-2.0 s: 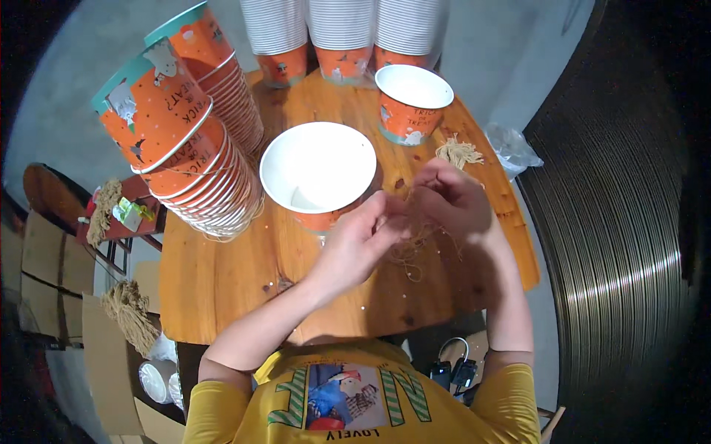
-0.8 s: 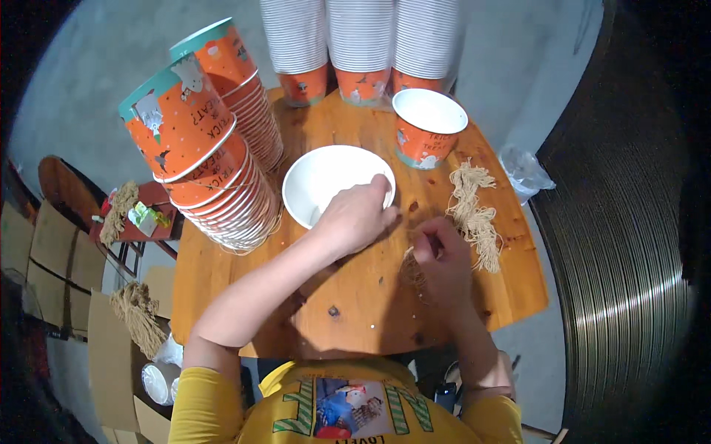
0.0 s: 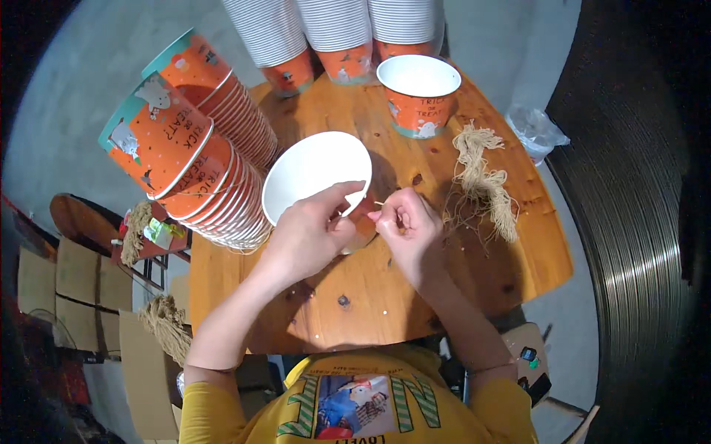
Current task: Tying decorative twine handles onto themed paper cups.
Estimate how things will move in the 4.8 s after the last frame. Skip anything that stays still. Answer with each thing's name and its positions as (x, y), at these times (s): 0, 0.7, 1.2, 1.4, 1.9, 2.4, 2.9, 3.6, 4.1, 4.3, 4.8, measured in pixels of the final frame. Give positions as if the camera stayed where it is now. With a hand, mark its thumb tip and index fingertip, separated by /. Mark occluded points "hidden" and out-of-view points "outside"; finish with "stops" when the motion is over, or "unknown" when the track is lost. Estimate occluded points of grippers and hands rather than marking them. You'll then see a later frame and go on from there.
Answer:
orange Halloween paper cup: (319, 183) (313, 185) (316, 186) (319, 187) (321, 190) (329, 198) (332, 193) (338, 192) stops
strand of jute twine: (379, 204) (361, 205) (365, 209) (367, 212) (374, 218) (386, 219) (407, 241) (420, 238) (415, 250) (400, 221) (410, 250)
left hand: (347, 222)/(354, 190) (330, 231)/(347, 195) (335, 235)/(354, 198) (340, 237)/(358, 202) (366, 215)/(365, 215) (366, 185)/(367, 186) (385, 196)/(390, 197) (399, 206)/(402, 213) (399, 205)/(399, 212) (398, 203)/(397, 209) (387, 203)/(393, 201)
right hand: (381, 215)/(390, 213) (369, 209)/(377, 212) (371, 213)/(380, 217) (373, 215)/(382, 218) (380, 220)/(387, 220) (394, 223)/(400, 227) (395, 220)/(394, 221) (410, 193)/(414, 193) (401, 221)/(411, 222) (395, 220)/(403, 222) (399, 219)/(395, 211)

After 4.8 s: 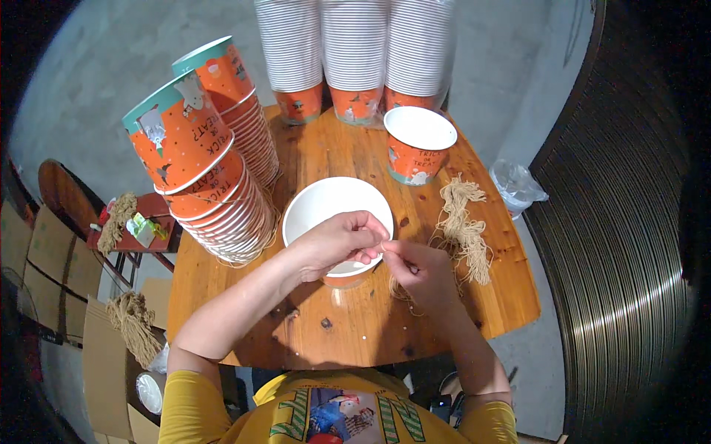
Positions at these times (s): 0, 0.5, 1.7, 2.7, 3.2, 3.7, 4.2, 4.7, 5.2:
strand of jute twine: (394, 282) (396, 279) (388, 242) stops

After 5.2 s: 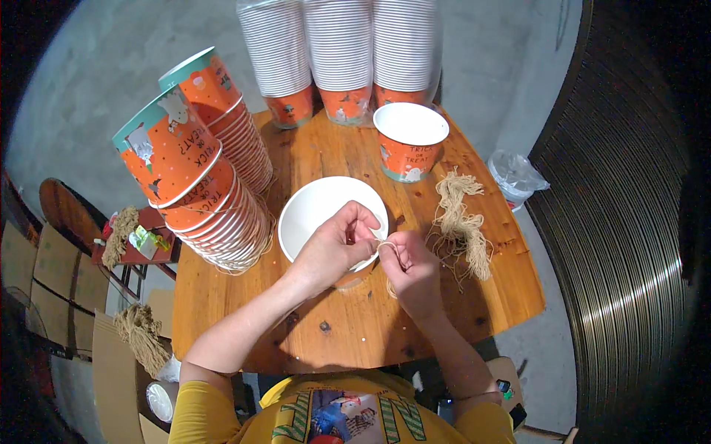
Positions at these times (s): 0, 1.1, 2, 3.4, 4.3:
left hand: (376, 248)/(373, 230) (370, 249)/(369, 240) (368, 246)/(363, 241) (374, 250)/(372, 228) (378, 253)/(378, 234)

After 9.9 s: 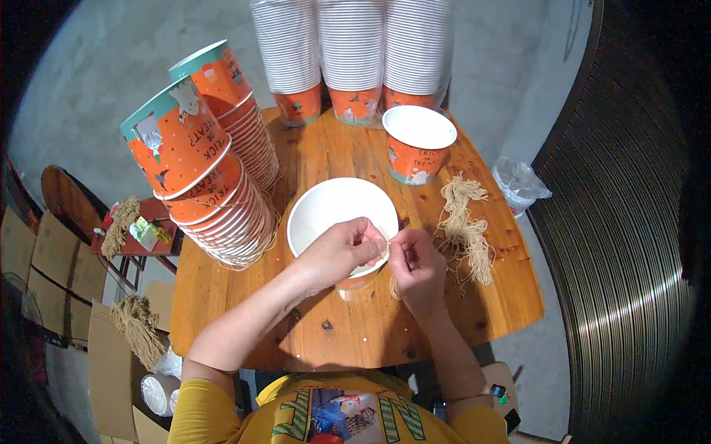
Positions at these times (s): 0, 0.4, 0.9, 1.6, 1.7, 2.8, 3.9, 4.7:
orange Halloween paper cup: (342, 222) (342, 223) (342, 223) (344, 222) (345, 222) (372, 228) (369, 219) (371, 221)
strand of jute twine: (388, 246) (390, 246) (391, 248) (391, 246) (392, 245) (396, 283) (402, 283) (374, 274)
left hand: (383, 244)/(379, 248) (384, 243)/(380, 248) (385, 246)/(379, 249) (391, 253)/(391, 246) (391, 256)/(389, 249) (342, 271)/(352, 260) (348, 241)/(346, 240) (351, 250)/(349, 251)
right hand: (395, 247)/(395, 240) (396, 245)/(397, 240) (396, 243)/(396, 241) (403, 236)/(396, 240) (404, 234)/(398, 236) (384, 248)/(381, 240) (386, 241)/(388, 241) (380, 283)/(384, 280)

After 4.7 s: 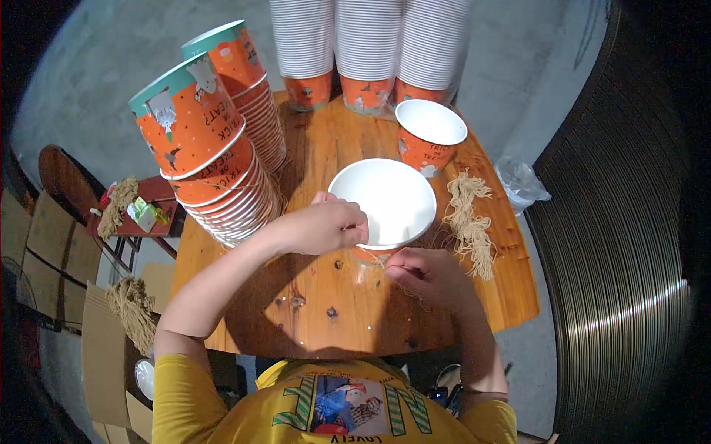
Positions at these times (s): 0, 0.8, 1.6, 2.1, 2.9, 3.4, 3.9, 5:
orange Halloween paper cup: (382, 211) (369, 208) (366, 207) (361, 203) (359, 202) (362, 201) (358, 198) (357, 198)
strand of jute twine: (383, 263) (381, 255) (392, 259) (401, 266) (407, 275) (413, 276) (414, 273) (378, 233)
left hand: (361, 238)/(359, 239) (367, 231)/(355, 232) (368, 240)/(361, 239) (371, 238)/(366, 239) (375, 228)/(370, 232) (383, 230)/(379, 233) (385, 226)/(381, 234) (392, 227)/(394, 227)
right hand: (391, 272)/(394, 269) (394, 253)/(397, 251) (393, 242)/(398, 240) (393, 238)/(398, 235) (393, 225)/(398, 224) (391, 222)/(393, 223) (399, 211)/(398, 208) (381, 241)/(392, 244)

